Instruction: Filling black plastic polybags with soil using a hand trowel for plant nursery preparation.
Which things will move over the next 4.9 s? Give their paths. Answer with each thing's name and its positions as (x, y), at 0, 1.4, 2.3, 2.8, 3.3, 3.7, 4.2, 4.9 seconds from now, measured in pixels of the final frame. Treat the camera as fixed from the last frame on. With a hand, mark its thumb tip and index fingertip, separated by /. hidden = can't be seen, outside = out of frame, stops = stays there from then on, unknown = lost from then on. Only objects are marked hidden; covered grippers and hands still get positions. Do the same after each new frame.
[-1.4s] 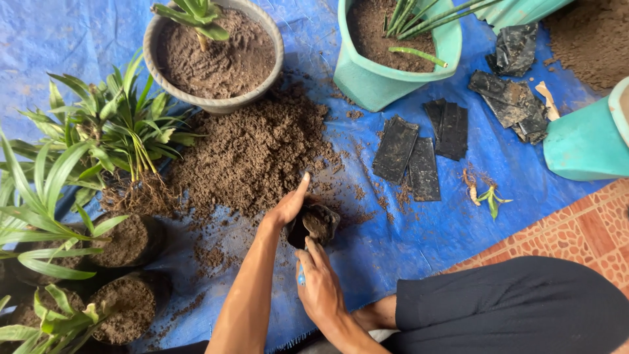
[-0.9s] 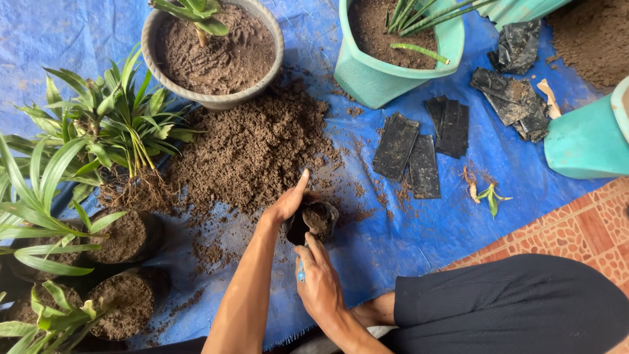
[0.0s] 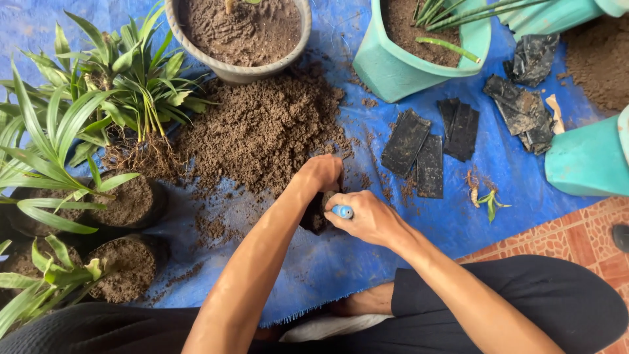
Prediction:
hand trowel with blue handle: (334, 203) (343, 211) (345, 191) (339, 197) (340, 191) stops
left hand: (339, 190)/(335, 175) (347, 133)/(341, 127) (295, 247)/(277, 252) (317, 227)/(310, 255) (315, 233)/(316, 244) (319, 232)/(309, 251) (281, 206)/(294, 224) (288, 201)/(306, 214)
right hand: (330, 217)/(328, 212) (341, 212)/(338, 200) (337, 190)/(339, 190) (335, 195)/(342, 200) (337, 188)/(344, 192) (336, 189)/(339, 189) (340, 190)/(339, 190) (331, 187)/(333, 192)

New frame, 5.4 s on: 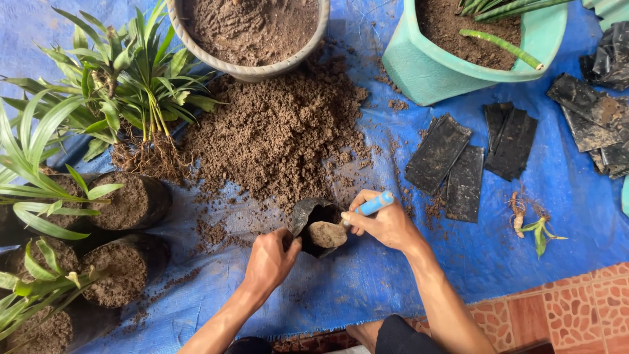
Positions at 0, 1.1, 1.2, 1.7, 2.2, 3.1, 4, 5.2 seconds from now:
hand trowel with blue handle: (349, 220) (356, 229) (354, 230) (345, 251) (333, 257) (337, 254) (339, 253) (351, 237)
left hand: (296, 242)/(294, 245) (293, 211)/(293, 220) (293, 213)/(292, 220) (308, 232)/(293, 211) (305, 217)/(303, 218) (300, 210)/(306, 203) (292, 202)/(296, 208) (327, 259)/(324, 285)
right hand: (346, 219)/(350, 216) (351, 225)/(353, 226) (347, 228)/(349, 227) (341, 260)/(337, 249) (332, 264)/(325, 257) (332, 256)/(327, 251) (333, 255)/(329, 249) (345, 245)/(342, 236)

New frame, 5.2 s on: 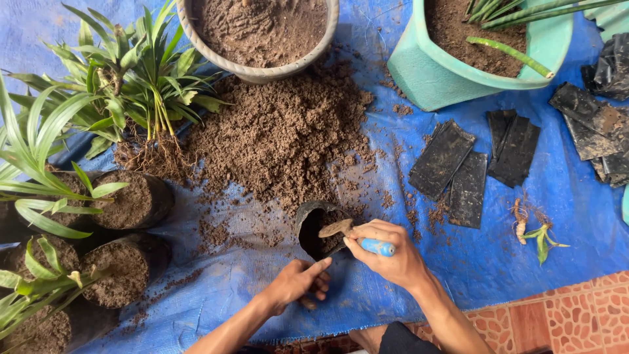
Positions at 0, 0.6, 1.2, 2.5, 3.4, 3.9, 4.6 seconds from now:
hand trowel with blue handle: (356, 238) (352, 231) (346, 233) (342, 233) (345, 231) (350, 231) (345, 235)
left hand: (330, 260)/(326, 286) (331, 255)/(334, 268) stops
right hand: (349, 246)/(347, 237) (349, 240)/(349, 233) (342, 238)/(341, 232) (338, 238)/(340, 236) (339, 242)/(340, 235) (346, 238)/(349, 234) (336, 243)/(341, 238)

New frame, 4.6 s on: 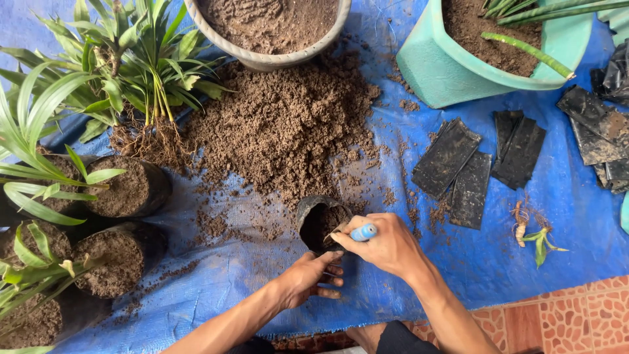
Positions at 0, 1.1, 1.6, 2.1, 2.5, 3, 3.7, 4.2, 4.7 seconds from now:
hand trowel with blue handle: (349, 233) (349, 229) (353, 252) (347, 246) (347, 243) (380, 243) (374, 194) (386, 173) (357, 163)
left hand: (340, 251)/(338, 264) (283, 218)/(296, 226) (310, 210)/(306, 195) (328, 198)/(321, 198) (328, 197)/(321, 198) (308, 191)/(315, 205) (311, 211)/(309, 201) (312, 211)/(310, 200) (321, 222)/(309, 201)
right hand: (340, 241)/(345, 236) (343, 234)/(349, 235) (346, 254)/(347, 246) (341, 243)/(341, 239) (340, 242)/(342, 242) (377, 244)/(379, 235) (390, 210)/(382, 195) (388, 184)/(390, 187) (352, 172)/(350, 185)

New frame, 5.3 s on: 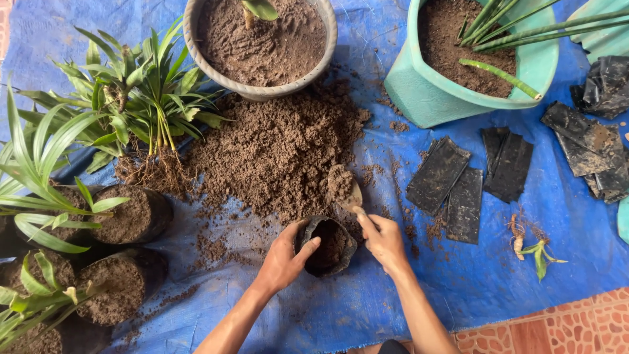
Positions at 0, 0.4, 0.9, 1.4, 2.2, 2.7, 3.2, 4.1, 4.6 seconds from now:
hand trowel with blue handle: (352, 203) (378, 252) (353, 259) (347, 255) (353, 258) (355, 258) (352, 258) (343, 259) (354, 256)
left hand: (317, 241)/(306, 222) (306, 238)/(304, 224) (302, 233)/(299, 231) (297, 230)/(299, 222) (297, 233)/(296, 230) (294, 233)/(294, 226) (292, 231)/(295, 229) (288, 228)/(293, 229) (289, 230)/(291, 233)
right hand: (358, 217)/(359, 232) (396, 268)/(390, 273) (363, 271)/(362, 258) (342, 272)/(339, 250) (349, 270)/(347, 253) (352, 269)/(350, 251) (347, 269)/(345, 251) (337, 270)/(334, 252) (353, 267)/(347, 254)

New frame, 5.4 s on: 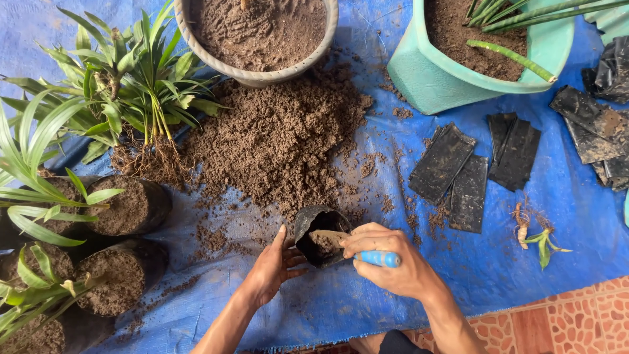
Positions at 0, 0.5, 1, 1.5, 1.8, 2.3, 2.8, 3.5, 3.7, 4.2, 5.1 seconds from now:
hand trowel with blue handle: (354, 248) (357, 237) (353, 250) (340, 263) (335, 258) (338, 254) (417, 230) (370, 222) (363, 213) (339, 189) (382, 262)
left hand: (283, 227)/(302, 239) (280, 228)/(302, 247) (281, 230)/(295, 247) (287, 229)/(295, 232) (290, 227)/(282, 229) (286, 229)/(304, 239) (286, 231)/(303, 240) (289, 232)/(302, 239) (288, 231)/(301, 239) (288, 230)/(298, 240) (306, 220)/(302, 207)
right hand: (357, 264)/(345, 257) (360, 252)/(348, 246) (348, 259)/(348, 244) (336, 273)/(331, 262) (330, 267)/(326, 255) (331, 267)/(332, 251) (433, 249)/(431, 234) (386, 240)/(389, 225) (374, 226)/(376, 217) (338, 194)/(341, 194) (408, 286)/(406, 272)

